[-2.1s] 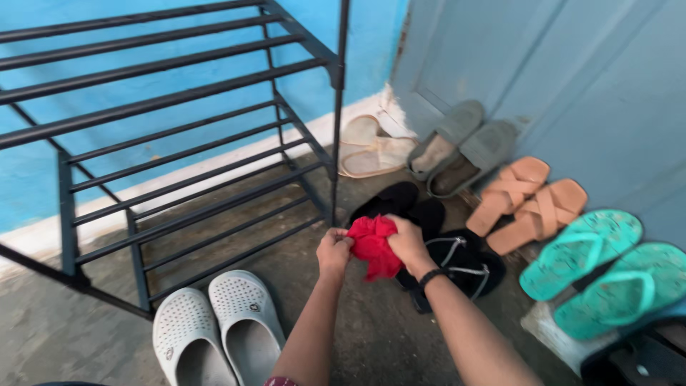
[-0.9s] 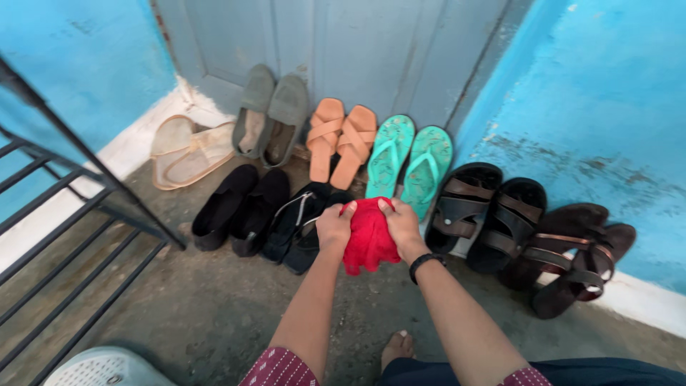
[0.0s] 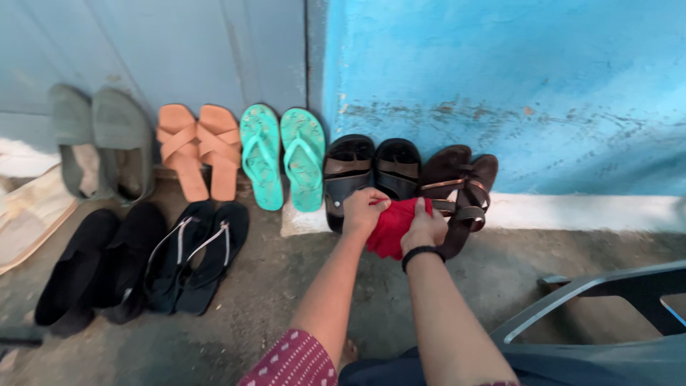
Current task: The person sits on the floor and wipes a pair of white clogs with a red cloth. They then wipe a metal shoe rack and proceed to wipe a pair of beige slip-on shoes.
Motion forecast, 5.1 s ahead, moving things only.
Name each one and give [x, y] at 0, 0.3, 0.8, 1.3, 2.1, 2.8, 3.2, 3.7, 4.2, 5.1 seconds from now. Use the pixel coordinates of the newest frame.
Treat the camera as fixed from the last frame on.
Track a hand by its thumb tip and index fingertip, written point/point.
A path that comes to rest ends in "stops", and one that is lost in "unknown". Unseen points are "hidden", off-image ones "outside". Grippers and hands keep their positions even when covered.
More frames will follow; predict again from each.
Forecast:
red cloth: [393, 226] [402, 230] [330, 226] [270, 233] [59, 215] [71, 255] [67, 240] [75, 243] outside [123, 363]
beige slipper with tan trim: [6, 198] [6, 198] [6, 198] [6, 198] [6, 198] [6, 198] outside outside outside outside
beige slipper with tan trim: [29, 218] [29, 218] [29, 218] [29, 218] [29, 218] [29, 218] [31, 200] [33, 206] outside outside
left hand: [388, 201]/[385, 197] [406, 218]/[409, 205] [310, 196]/[301, 191] [258, 210]/[256, 185] [33, 229]/[19, 212] [49, 255]/[28, 250] [24, 244]/[14, 225] outside outside outside
right hand: [420, 203]/[426, 203] [427, 209]/[429, 210] [338, 211]/[341, 204] [264, 180]/[272, 183] [41, 188]/[42, 181] [58, 243]/[44, 221] [59, 241]/[37, 223] [64, 245]/[58, 212] outside [121, 370]/[107, 370]

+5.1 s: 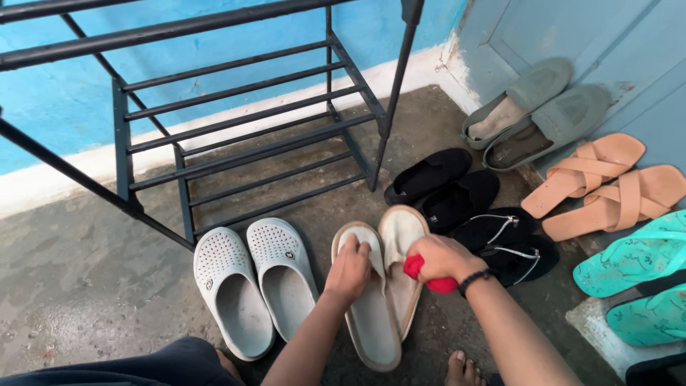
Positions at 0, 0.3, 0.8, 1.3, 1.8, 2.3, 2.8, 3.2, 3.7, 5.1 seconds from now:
red cloth: [427, 274] [414, 286] [390, 273] [364, 232] [367, 207] [378, 218] [372, 241] [351, 257] [344, 254] [357, 206]
beige slipper with tan trim: [366, 295] [343, 308] [344, 294] [334, 290] [316, 289] [312, 286] [333, 296] [332, 300] [320, 306] [304, 277]
beige slipper with tan trim: [402, 265] [404, 288] [404, 309] stops
left hand: [367, 257]/[367, 248] [343, 281]/[344, 270] [374, 291]/[373, 283] [349, 253]/[375, 243] [326, 233]/[369, 217] [305, 235]/[352, 221] [327, 231]/[374, 225] [324, 233]/[370, 227] [315, 238]/[366, 232] [294, 231]/[332, 212]
right hand: [424, 278]/[413, 266] [424, 285]/[401, 274] [387, 278]/[387, 250] [365, 251]/[357, 218] [373, 223]/[365, 188] [382, 238]/[380, 200] [378, 256]/[370, 231] [358, 276]/[339, 252] [345, 267]/[333, 246] [362, 226]/[358, 188]

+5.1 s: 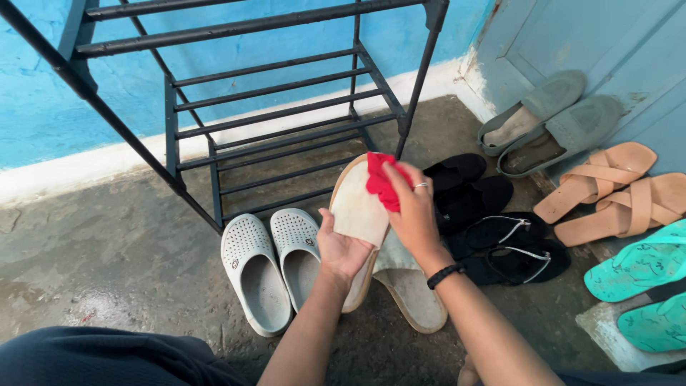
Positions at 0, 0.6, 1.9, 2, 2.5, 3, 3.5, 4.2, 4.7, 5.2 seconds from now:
red cloth: [383, 181] [376, 176] [376, 143] [397, 104] [435, 114] [436, 133] [450, 143] [461, 147] [475, 154] [461, 154]
beige slipper with tan trim: [355, 223] [357, 217] [377, 156] [385, 152] [429, 157] [427, 156] [440, 168] [450, 171] [462, 176] [451, 176]
left hand: [318, 205]/[355, 190] [319, 203]/[354, 185] [335, 135]/[369, 104] [344, 133]/[375, 98] [407, 113]/[442, 84] [395, 136]/[424, 110] [410, 145]/[437, 122] [420, 148]/[448, 126] [433, 151]/[462, 133] [422, 153]/[452, 133]
right hand: [386, 201]/[385, 164] [390, 190]/[378, 159] [400, 146]/[367, 136] [409, 114]/[392, 86] [447, 122]/[436, 108] [460, 138]/[439, 120] [473, 151]/[451, 133] [484, 156]/[462, 138] [496, 166]/[477, 145] [485, 164]/[461, 145]

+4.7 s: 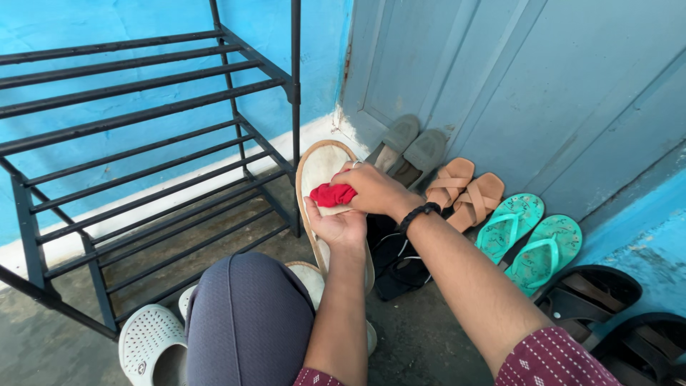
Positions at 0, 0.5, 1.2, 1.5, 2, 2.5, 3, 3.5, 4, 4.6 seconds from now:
red cloth: [332, 195] [323, 197] [328, 199] [330, 199] [331, 200] [342, 205] [350, 210] [381, 212] [385, 211] [400, 208]
beige slipper with tan trim: [333, 213] [325, 215] [330, 217] [332, 218] [332, 218] [343, 223] [348, 228] [372, 231] [377, 231] [390, 226]
left hand: [305, 199]/[323, 180] [297, 202]/[316, 181] [302, 203]/[320, 184] [304, 204]/[324, 184] [306, 204]/[326, 184] [319, 209]/[344, 183] [330, 212]/[354, 191] [351, 211]/[379, 190] [360, 213]/[385, 192] [370, 207]/[396, 190]
right hand: [350, 201]/[332, 188] [342, 201]/[321, 190] [347, 205]/[326, 192] [347, 205]/[328, 193] [350, 206]/[329, 193] [360, 211]/[340, 198] [364, 214]/[351, 204] [396, 221]/[379, 207] [398, 215]/[382, 207] [415, 214]/[400, 204]

